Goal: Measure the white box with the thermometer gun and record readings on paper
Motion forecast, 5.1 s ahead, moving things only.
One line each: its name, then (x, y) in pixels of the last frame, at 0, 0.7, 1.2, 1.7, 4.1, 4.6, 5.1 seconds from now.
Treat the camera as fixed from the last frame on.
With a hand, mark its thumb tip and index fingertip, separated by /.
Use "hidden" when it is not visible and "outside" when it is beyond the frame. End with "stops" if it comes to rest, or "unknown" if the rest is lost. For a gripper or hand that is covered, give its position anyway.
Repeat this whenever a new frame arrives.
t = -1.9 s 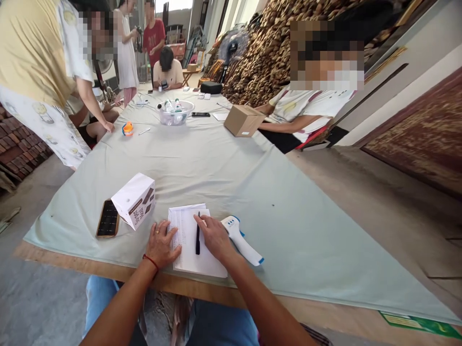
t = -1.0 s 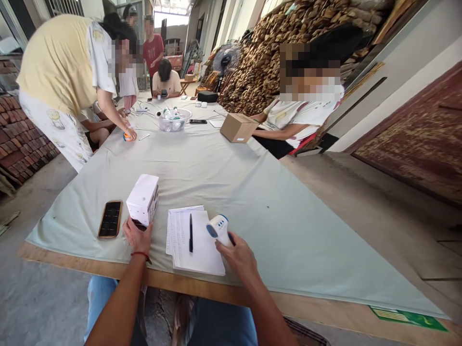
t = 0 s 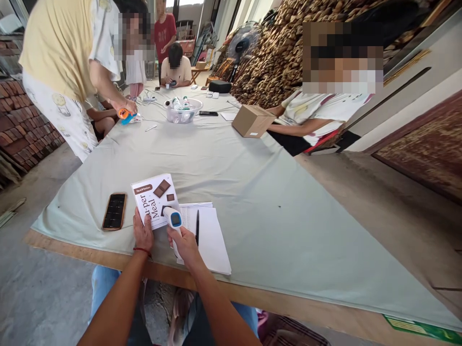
white Super Meal box: (155, 200) (155, 200) (154, 199) (144, 197) stops
white and blue thermometer gun: (175, 225) (175, 225) (175, 226) (196, 238) (245, 240) stops
black pen: (197, 228) (197, 228) (197, 228) (197, 228) (238, 247) (236, 253) (235, 248)
left hand: (145, 216)/(138, 206) (146, 215)/(140, 207) (159, 218)/(136, 205) (153, 215)/(125, 207) unknown
right hand: (168, 227)/(170, 238) (168, 226)/(171, 237) (169, 229)/(171, 237) (191, 242)/(190, 243) (203, 234)/(198, 232) (204, 238)/(204, 237) (204, 238)/(205, 238)

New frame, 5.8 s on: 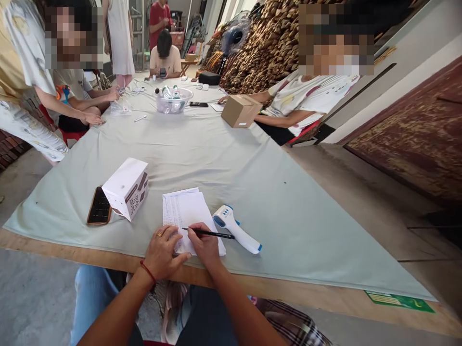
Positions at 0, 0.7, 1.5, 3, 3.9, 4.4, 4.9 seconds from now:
white and blue thermometer gun: (235, 229) (235, 229) (235, 229) (235, 229) (235, 229) (225, 222) (228, 221)
black pen: (209, 233) (205, 233) (206, 234) (211, 233) (193, 223) stops
left hand: (187, 254)/(185, 239) (184, 252)/(186, 239) (185, 253)/(186, 239) (185, 253)/(185, 239) (178, 246)/(182, 238) (172, 248)/(177, 245) (135, 211)/(109, 200)
right hand: (189, 229)/(189, 230) (188, 231)/(188, 233) (189, 231)/(189, 233) (192, 230)/(192, 232) (198, 216)/(187, 207) (222, 228)/(228, 217) (226, 227)/(232, 220)

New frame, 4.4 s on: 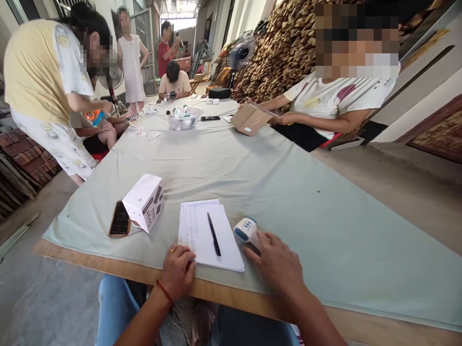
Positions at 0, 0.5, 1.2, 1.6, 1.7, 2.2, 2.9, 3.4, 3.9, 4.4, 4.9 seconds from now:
white Super Meal box: (144, 202) (144, 200) (167, 209) (165, 210) (165, 211) (165, 210) (165, 212) (165, 211) (144, 199) stops
white and blue thermometer gun: (250, 235) (252, 235) (185, 234) (176, 217) (175, 217) (175, 218) (176, 217) (176, 220) (235, 251) (279, 265) (273, 247)
left hand: (192, 261)/(198, 259) (154, 222)/(130, 212) (152, 222)/(151, 214) (153, 223)/(151, 215) (153, 224)/(151, 215) (153, 224)/(151, 215) (154, 224)/(151, 215) (159, 226)/(148, 214) (152, 220)/(128, 211) (176, 235)/(173, 222) (198, 244)/(194, 227)
right hand: (248, 243)/(254, 232) (252, 242)/(259, 234) (181, 239)/(183, 253) (170, 219)/(172, 230) (168, 217)/(171, 230) (168, 218)/(172, 231) (168, 218)/(171, 232) (169, 222)/(173, 232) (226, 255)/(227, 264) (267, 268)/(268, 274) (258, 249)/(258, 253)

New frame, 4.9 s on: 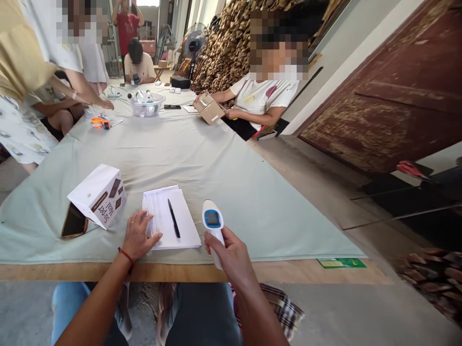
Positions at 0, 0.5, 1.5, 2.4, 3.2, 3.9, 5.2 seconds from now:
white and blue thermometer gun: (213, 227) (202, 212) (202, 216) stops
black pen: (174, 218) (174, 218) (169, 211) (195, 226) (183, 225) stops
left hand: (157, 233)/(153, 218) (157, 234)/(154, 219) (158, 237)/(153, 221) (160, 238)/(157, 224) stops
right hand: (203, 231)/(204, 234) (197, 220)/(201, 211) (172, 218)/(165, 209) (173, 226)/(172, 227) (167, 225)/(168, 229) stops

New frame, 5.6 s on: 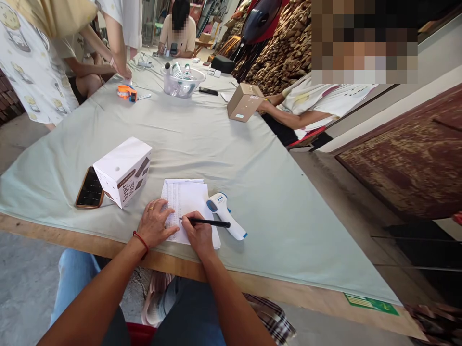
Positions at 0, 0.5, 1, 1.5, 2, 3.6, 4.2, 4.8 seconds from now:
white and blue thermometer gun: (225, 214) (225, 214) (225, 214) (225, 214) (225, 214) (225, 214) (216, 207) (229, 203)
black pen: (206, 221) (207, 222) (206, 222) (206, 222) (207, 222) (211, 229) (200, 221) (200, 221)
left hand: (177, 229)/(175, 214) (177, 229)/(175, 214) (177, 228)/(175, 214) (177, 229)/(175, 214) (177, 228)/(175, 214) (176, 229)/(174, 214) (129, 196)/(89, 191) (131, 196)/(108, 185)
right hand: (184, 217)/(184, 222) (185, 217)/(185, 221) (185, 217)/(185, 221) (185, 217)/(185, 222) (186, 217)/(186, 222) (194, 213)/(191, 212) (215, 215)/(226, 205) (220, 209)/(222, 204)

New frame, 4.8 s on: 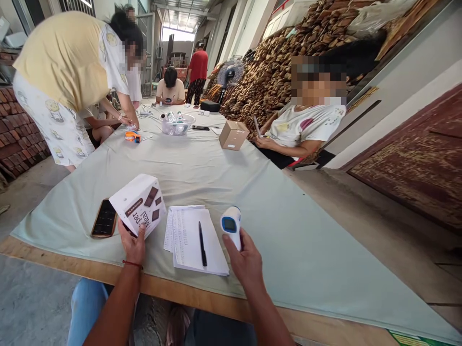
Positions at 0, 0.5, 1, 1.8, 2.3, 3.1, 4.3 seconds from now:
white Super Meal box: (139, 205) (160, 213) (160, 214) (160, 213) (160, 213) (136, 203) (133, 202)
white and blue thermometer gun: (232, 228) (183, 248) (172, 249) (171, 249) (172, 249) (213, 249) (242, 239)
left hand: (142, 224)/(123, 214) (144, 223)/(138, 212) (145, 223)/(139, 212) (146, 223)/(139, 212) (149, 224)/(139, 212) (143, 223)/(116, 215) (183, 239)/(179, 225)
right hand: (224, 234)/(228, 230) (179, 250)/(178, 264) (166, 250)/(166, 261) (165, 249)/(166, 261) (165, 250)/(166, 263) (203, 251)/(202, 261) (235, 245)/(241, 238)

